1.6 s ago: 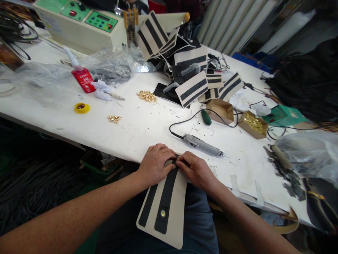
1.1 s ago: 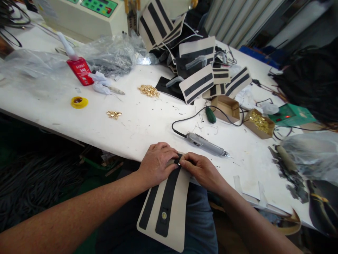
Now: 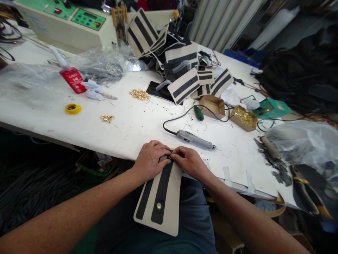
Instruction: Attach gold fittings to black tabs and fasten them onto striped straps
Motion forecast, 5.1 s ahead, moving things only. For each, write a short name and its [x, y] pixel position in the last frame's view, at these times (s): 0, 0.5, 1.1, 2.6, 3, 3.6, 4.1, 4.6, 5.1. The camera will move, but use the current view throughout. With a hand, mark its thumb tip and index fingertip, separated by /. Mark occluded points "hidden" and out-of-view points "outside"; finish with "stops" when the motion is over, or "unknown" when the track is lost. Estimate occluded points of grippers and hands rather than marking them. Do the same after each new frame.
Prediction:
striped beige and black panel with wrapped handle: [160, 195] [161, 193] [162, 195] [160, 197] [160, 196] [161, 195] [165, 191] [174, 202] [175, 214]
gray electric screwdriver: [196, 140] [197, 141] [212, 131] hidden [197, 137] [190, 133] [195, 137] [198, 139] [198, 139]
left hand: [169, 160]/[171, 155] [169, 160]/[172, 155] [169, 159]/[172, 156] [170, 158]/[170, 156] [170, 158]/[170, 156] [170, 160]/[171, 155] [171, 162]/[167, 162] [176, 173]/[172, 164] [163, 176]/[161, 171]
right hand: [172, 155]/[173, 159] [191, 146]/[192, 140] [204, 132]/[196, 134] unknown

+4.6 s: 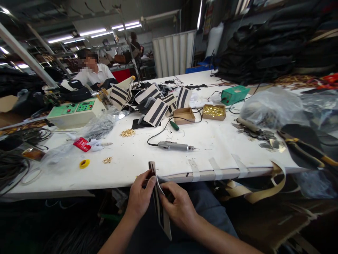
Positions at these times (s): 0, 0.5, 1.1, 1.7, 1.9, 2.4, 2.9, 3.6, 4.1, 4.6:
striped beige and black panel with wrapped handle: [160, 201] [145, 200] [154, 198] [156, 201] [158, 203] [155, 194] [155, 182] [145, 185] stops
left hand: [154, 177]/[154, 173] [135, 180]/[140, 179] [144, 180]/[150, 173] [146, 181]/[152, 175] [146, 178]/[149, 174] [138, 174]/[140, 168] [149, 181]/[153, 176] [142, 180]/[148, 180] [145, 182]/[150, 179] [146, 182]/[147, 184]
right hand: [162, 195]/[157, 192] [154, 192]/[149, 187] [154, 177]/[153, 177] [156, 176]/[157, 179] [159, 171]/[156, 167] [164, 173]/[164, 167] [167, 170]/[170, 167] [155, 198]/[153, 190] [156, 197]/[153, 195] [157, 195]/[155, 195]

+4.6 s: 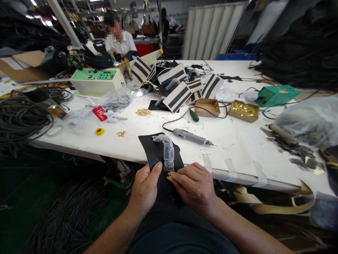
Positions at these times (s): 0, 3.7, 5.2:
striped beige and black panel with wrapped handle: [177, 97] [153, 175] hidden
left hand: [162, 163]/[162, 166] [135, 160]/[140, 154] unknown
right hand: [172, 178]/[169, 178] [181, 179]/[178, 168] [134, 129]/[132, 129]

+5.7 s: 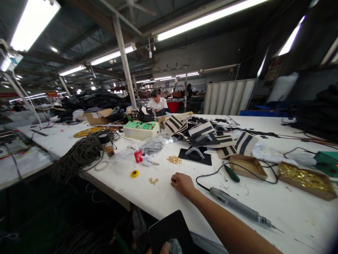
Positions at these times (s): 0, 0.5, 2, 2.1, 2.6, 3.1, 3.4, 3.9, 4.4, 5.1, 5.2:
gold ring fitting: hidden [180, 186] [186, 236] [191, 239] [204, 249] outside outside outside [210, 244] hidden hidden
right hand: [173, 182]/[172, 183] [181, 188]/[179, 187] [189, 239]/[188, 237] [192, 243]/[191, 244] [206, 252]/[203, 253] outside outside [218, 253]/[218, 253] outside/[211, 244] outside outside

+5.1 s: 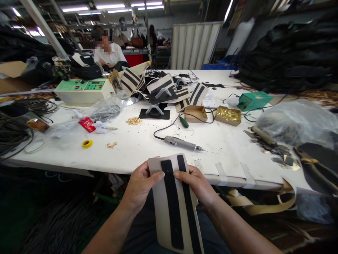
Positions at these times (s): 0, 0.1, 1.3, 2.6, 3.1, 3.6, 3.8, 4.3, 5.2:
striped beige and black panel with wrapped handle: [175, 203] [175, 201] [168, 190] [167, 180] [168, 179] [167, 185] [166, 185] [168, 185] [168, 188]
left hand: [164, 171]/[160, 159] [166, 171]/[165, 163] [167, 161]/[166, 161] [168, 162]/[168, 159] [168, 163]/[168, 160] [168, 162]/[168, 157] stops
right hand: [174, 172]/[172, 175] [174, 170]/[172, 173] [169, 159]/[173, 163] [171, 160]/[172, 156] [225, 143]/[223, 142] [225, 143]/[225, 144] [225, 143]/[226, 145] [226, 143]/[226, 144] [167, 158]/[166, 160]

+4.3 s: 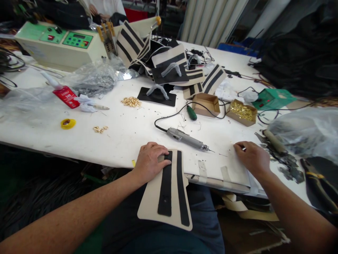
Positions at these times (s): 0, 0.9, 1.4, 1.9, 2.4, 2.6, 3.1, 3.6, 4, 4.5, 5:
striped beige and black panel with wrapped handle: [166, 189] [167, 193] [168, 193] [168, 190] [166, 190] [167, 191] [167, 193] [167, 197] [167, 196] [167, 195] [173, 185]
gray electric screwdriver: [187, 139] [187, 139] [187, 139] [187, 139] [186, 140] [190, 138] [203, 133] [197, 137] [196, 140] [188, 140] [182, 119]
right hand: [238, 146]/[237, 147] [169, 157]/[168, 159] [169, 156]/[170, 158] [169, 156]/[168, 158] [185, 144]/[187, 136] [188, 140]/[188, 136] [175, 137]/[181, 143] [167, 142]/[172, 144] [166, 144]/[171, 148] [163, 142]/[170, 148] [179, 130]/[176, 135]

